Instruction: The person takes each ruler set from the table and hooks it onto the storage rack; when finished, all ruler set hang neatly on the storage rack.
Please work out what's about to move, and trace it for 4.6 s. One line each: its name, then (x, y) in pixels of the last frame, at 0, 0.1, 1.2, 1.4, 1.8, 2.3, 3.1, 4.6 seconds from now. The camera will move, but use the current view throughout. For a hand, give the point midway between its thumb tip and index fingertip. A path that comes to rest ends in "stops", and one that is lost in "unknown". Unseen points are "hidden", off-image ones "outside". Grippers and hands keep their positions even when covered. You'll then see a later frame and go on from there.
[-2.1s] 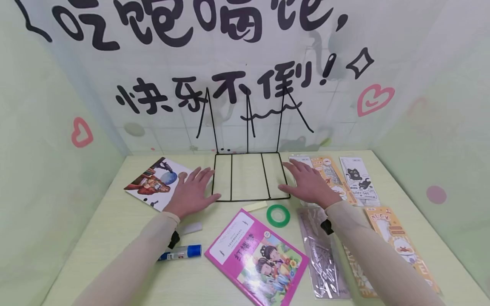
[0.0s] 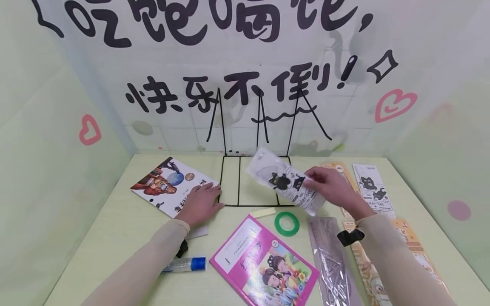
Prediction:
white ruler set with black cat print: (286, 181) (267, 185) (241, 154) (238, 140) (230, 130) (216, 140) stops
orange duck ruler set: (342, 179) (342, 179) (342, 179) (342, 179) (342, 179) (342, 179) (342, 186) (267, 178)
right hand: (304, 182) (292, 185) (266, 159) (260, 148) (245, 143) (273, 155) (350, 203) (293, 178)

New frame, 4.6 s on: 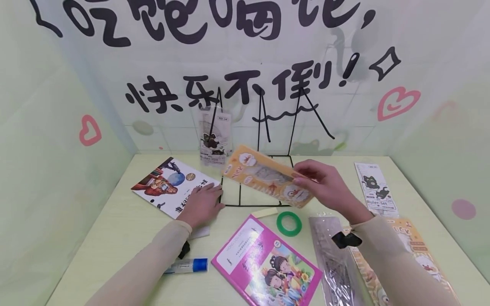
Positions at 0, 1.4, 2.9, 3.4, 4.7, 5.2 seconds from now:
orange duck ruler set: (268, 177) (237, 144) (220, 134) stops
white ruler set with black cat print: (375, 190) (375, 190) (375, 190) (382, 190) (373, 163) (336, 170)
right hand: (295, 177) (256, 152) (357, 176) (383, 199) (379, 169) (343, 169)

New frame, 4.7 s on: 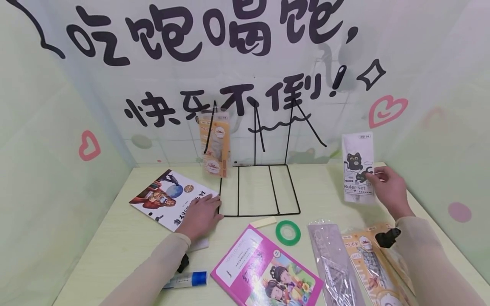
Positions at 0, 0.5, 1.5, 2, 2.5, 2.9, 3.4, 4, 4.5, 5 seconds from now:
white ruler set with black cat print: (358, 167) (317, 174) (295, 177) (293, 179) (288, 175) (289, 178) (292, 184) (286, 175) (262, 144) (258, 140)
right hand: (372, 173) (336, 175) (317, 176) (315, 179) (308, 175) (310, 179) (315, 185) (305, 176) (277, 149) (280, 151)

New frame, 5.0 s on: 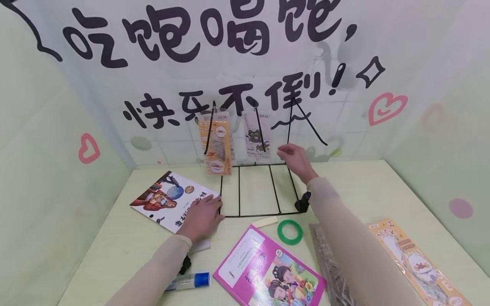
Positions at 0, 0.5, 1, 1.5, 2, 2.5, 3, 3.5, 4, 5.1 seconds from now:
mauve ruler set in clear sleeve: (331, 269) (331, 269) (331, 269) (331, 269) (340, 263) (325, 213) (309, 193) (305, 192) (294, 190) (259, 142)
right hand: (280, 151) (354, 189) (392, 230) (347, 246) (339, 241) (330, 197) (315, 177) (312, 176) (300, 175) (288, 157)

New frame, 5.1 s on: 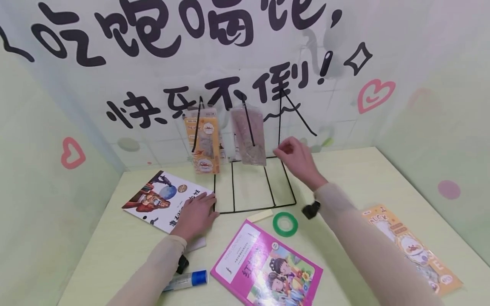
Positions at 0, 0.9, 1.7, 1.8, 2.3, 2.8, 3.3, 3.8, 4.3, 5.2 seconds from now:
orange duck ruler set: hidden (372, 260) (350, 202) (345, 191) (337, 177) (308, 155) (287, 137) (288, 133) stops
orange DUCK ruler set: (410, 249) (410, 249) (410, 249) (410, 249) (410, 249) (410, 249) (410, 249) (409, 249) (409, 249) (388, 237)
right hand: (279, 150) (368, 251) (355, 186) (351, 175) (345, 160) (317, 139) (299, 128) (334, 159) (390, 217) (381, 218)

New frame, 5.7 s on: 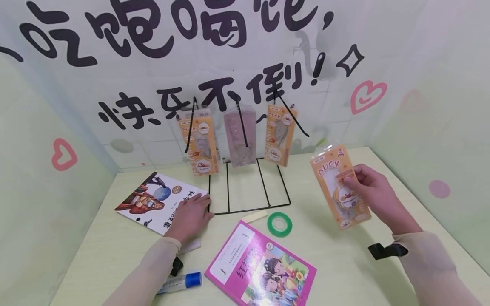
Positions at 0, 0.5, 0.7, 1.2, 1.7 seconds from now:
orange DUCK ruler set: (340, 186) (323, 173) (322, 172) (316, 169) (289, 147)
right hand: (347, 180) (334, 165) (332, 165) (324, 160) (299, 142)

